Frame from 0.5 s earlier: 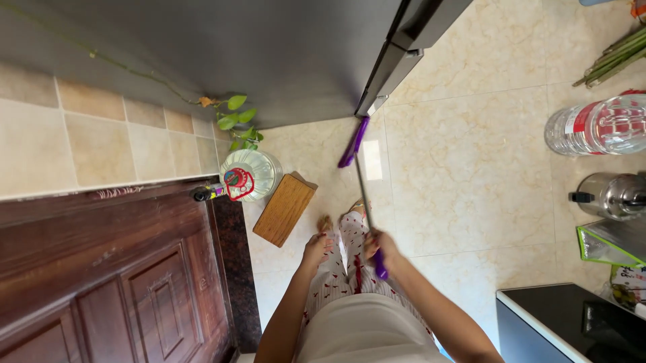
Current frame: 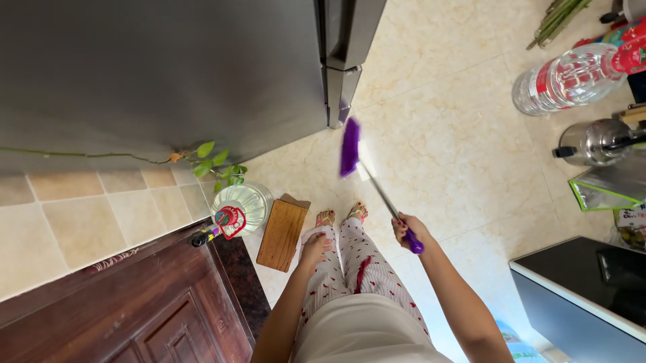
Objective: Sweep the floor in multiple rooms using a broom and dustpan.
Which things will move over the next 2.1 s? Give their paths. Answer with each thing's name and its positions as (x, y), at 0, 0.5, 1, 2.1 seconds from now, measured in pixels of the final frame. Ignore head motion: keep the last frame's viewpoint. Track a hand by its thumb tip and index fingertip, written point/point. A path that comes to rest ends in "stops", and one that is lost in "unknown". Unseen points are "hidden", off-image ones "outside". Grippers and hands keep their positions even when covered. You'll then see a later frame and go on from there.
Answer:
purple broom with metal handle: (376, 185) (383, 206) (408, 174) (420, 165)
left hand: (324, 235)/(326, 234) (340, 220)/(341, 220) (403, 214)/(399, 230) (390, 178)/(381, 182)
right hand: (398, 212)/(396, 220) (420, 229)/(419, 237) (401, 228)/(395, 234) (387, 184)/(381, 183)

